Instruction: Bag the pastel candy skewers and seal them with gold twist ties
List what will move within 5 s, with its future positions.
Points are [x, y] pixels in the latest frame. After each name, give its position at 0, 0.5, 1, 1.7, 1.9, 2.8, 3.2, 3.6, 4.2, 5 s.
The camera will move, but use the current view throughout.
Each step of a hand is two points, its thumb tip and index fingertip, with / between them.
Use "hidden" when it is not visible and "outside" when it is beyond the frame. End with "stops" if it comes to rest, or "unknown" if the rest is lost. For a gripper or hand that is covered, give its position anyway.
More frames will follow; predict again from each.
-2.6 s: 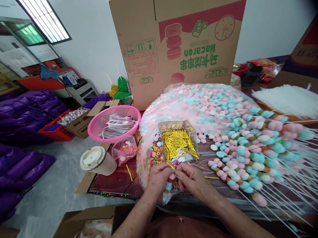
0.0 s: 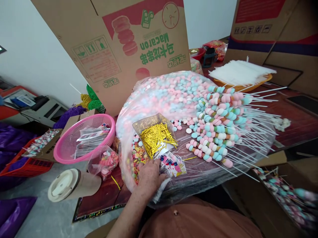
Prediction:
printed clear candy bag: [166, 165] [155, 177] [165, 172] [171, 164] [172, 163] [167, 165] [167, 166] [170, 162] [153, 141] [142, 151]
pastel candy skewer: hidden hidden hidden hidden hidden [201, 154] [195, 166] [185, 165] [169, 150] [155, 160]
stack of printed clear bags: [165, 175] [160, 183] stops
left hand: [166, 174]/[160, 167] [156, 168]/[157, 167] [166, 159]/[165, 159] [174, 163]/[172, 166] [176, 169]/[172, 165] [163, 163]/[168, 160] [167, 162]/[170, 163] [180, 173]/[171, 157] [140, 144]/[132, 139] [147, 140]/[151, 147]

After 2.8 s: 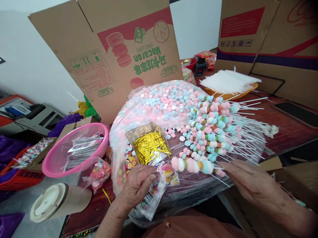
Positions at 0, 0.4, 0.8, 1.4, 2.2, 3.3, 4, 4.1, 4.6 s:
printed clear candy bag: [158, 178] [157, 179] [162, 174] [145, 152] [133, 163] [131, 161] [128, 158] [126, 159] [131, 160]
pastel candy skewer: [192, 165] [187, 179] [177, 177] [161, 161] [146, 173] [146, 173] [147, 170] [145, 173] [145, 171]
left hand: [153, 176]/[159, 173] [157, 175]/[161, 175] [171, 186]/[163, 168] [130, 156]/[123, 151] [138, 152]/[143, 159] [128, 151]/[138, 157] [125, 154]/[135, 148] [119, 155]/[132, 147] [123, 152]/[133, 155]
right hand: [231, 173]/[217, 165] [232, 177]/[212, 173] [210, 180]/[201, 184] [177, 180]/[186, 194] [164, 191]/[171, 206] [174, 189]/[165, 182] [164, 189]/[169, 204] [164, 190]/[166, 205] [164, 191]/[163, 197]

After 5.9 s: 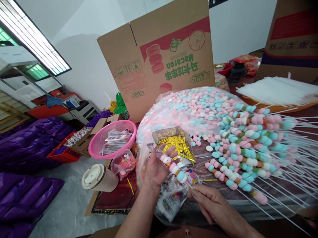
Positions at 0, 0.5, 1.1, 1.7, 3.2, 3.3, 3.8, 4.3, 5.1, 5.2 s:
printed clear candy bag: [160, 155] [161, 160] [165, 164] [166, 161] [162, 214] [161, 207] [155, 178] [162, 190] [164, 207] [164, 202]
pastel candy skewer: [174, 168] [174, 171] [170, 169] [167, 162] [162, 214] [161, 206] [156, 176] [162, 190] [164, 207] [164, 202]
gold twist tie: hidden hidden hidden hidden hidden hidden [171, 165] [160, 171] [168, 184] [166, 179]
left hand: [157, 147]/[167, 146] [150, 144]/[158, 151] [159, 146]/[167, 154] [176, 159]/[184, 171] [185, 209]/[179, 213] [182, 207]/[181, 211] [158, 178]/[160, 181] [164, 173]/[167, 173] [166, 187]/[171, 179] [166, 181]/[167, 172]
right hand: [190, 190]/[193, 207] [197, 194]/[192, 198] [190, 191]/[191, 205] [187, 179]/[181, 183] [182, 201]/[178, 201] [183, 204]/[183, 207] [174, 163]/[175, 169] [163, 175]/[156, 170] [166, 187]/[173, 197] [166, 182]/[173, 191]

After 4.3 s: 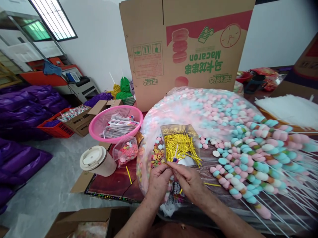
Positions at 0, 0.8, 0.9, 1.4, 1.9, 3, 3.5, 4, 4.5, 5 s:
printed clear candy bag: [169, 185] [174, 204] [174, 198] [165, 218] [170, 210] hidden hidden hidden hidden hidden
pastel candy skewer: [169, 185] [174, 204] [174, 198] [165, 218] [170, 210] hidden hidden hidden hidden hidden
gold twist tie: [169, 165] [180, 181] [177, 175] hidden hidden hidden hidden hidden hidden hidden
printed clear candy bag: hidden hidden hidden hidden hidden [200, 178] [198, 164] [204, 179] [201, 177] [200, 176]
stack of printed clear bags: [178, 192] [178, 192] [178, 192] [178, 192] [178, 192] [188, 190] [194, 189] stops
left hand: [173, 168]/[175, 169] [180, 184]/[181, 176] [179, 178]/[176, 168] [140, 155]/[168, 160] [171, 169]/[171, 167] [200, 183]/[197, 181] [201, 166]/[201, 163] [206, 181]/[202, 176] [198, 175]/[198, 180] [195, 172]/[197, 175]
right hand: [175, 171]/[165, 164] [179, 184]/[184, 195] [178, 178]/[183, 188] [176, 190]/[181, 198] [174, 180]/[178, 187] [285, 217]/[277, 204] [208, 162]/[206, 165] [214, 176]/[214, 185] [283, 221]/[273, 212] [286, 212]/[266, 196]

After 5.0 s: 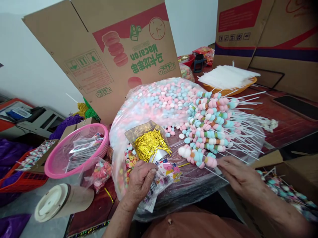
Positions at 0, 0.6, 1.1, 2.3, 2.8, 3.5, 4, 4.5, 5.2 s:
printed clear candy bag: [159, 172] [157, 171] [163, 165] [143, 159] [139, 158] [143, 159] [146, 161] [145, 161] [142, 161]
pastel candy skewer: [191, 157] [187, 170] [181, 170] [159, 166] [159, 167] [156, 167] [158, 166] [152, 164] [147, 162]
left hand: [153, 171]/[158, 171] [152, 169]/[157, 170] [163, 163]/[162, 163] [137, 149]/[143, 149] [129, 149]/[142, 144] [134, 149]/[147, 147] [139, 149]/[150, 152] [147, 150]/[154, 156] [132, 143]/[136, 145]
right hand: [224, 168]/[211, 162] [217, 174]/[201, 167] [202, 177]/[190, 177] [181, 180]/[170, 173] [177, 177]/[172, 182] [174, 179]/[167, 183] [183, 177]/[170, 168] [168, 177]/[168, 187] [171, 179]/[173, 189]

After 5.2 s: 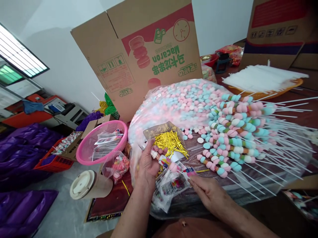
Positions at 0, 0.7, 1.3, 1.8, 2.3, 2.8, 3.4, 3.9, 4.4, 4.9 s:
printed clear candy bag: [161, 159] [165, 158] [172, 175] [168, 176] [157, 211] [154, 182] [158, 196] [160, 194] [162, 202] [165, 199]
pastel candy skewer: [164, 160] [165, 158] [168, 177] [166, 180] [157, 211] [154, 182] [158, 196] [160, 194] [162, 202] [165, 200]
gold twist tie: hidden hidden hidden hidden hidden [166, 162] [162, 168] [158, 174] [163, 185] [164, 178]
left hand: [153, 140]/[156, 142] [173, 152]/[180, 160] [172, 181]/[170, 171] [177, 182]/[176, 191] [179, 201]/[181, 200] [157, 183]/[161, 182] [159, 175]/[160, 177] [158, 178]/[163, 176] [161, 189]/[163, 168] [163, 176]/[164, 177]
right hand: [191, 181]/[192, 192] [184, 177]/[182, 184] [188, 178]/[197, 189] [174, 172]/[179, 183] [178, 194]/[175, 193] [169, 166]/[171, 173] [157, 174]/[154, 179] [162, 176]/[161, 155] [160, 189]/[166, 196] [169, 179]/[170, 183]

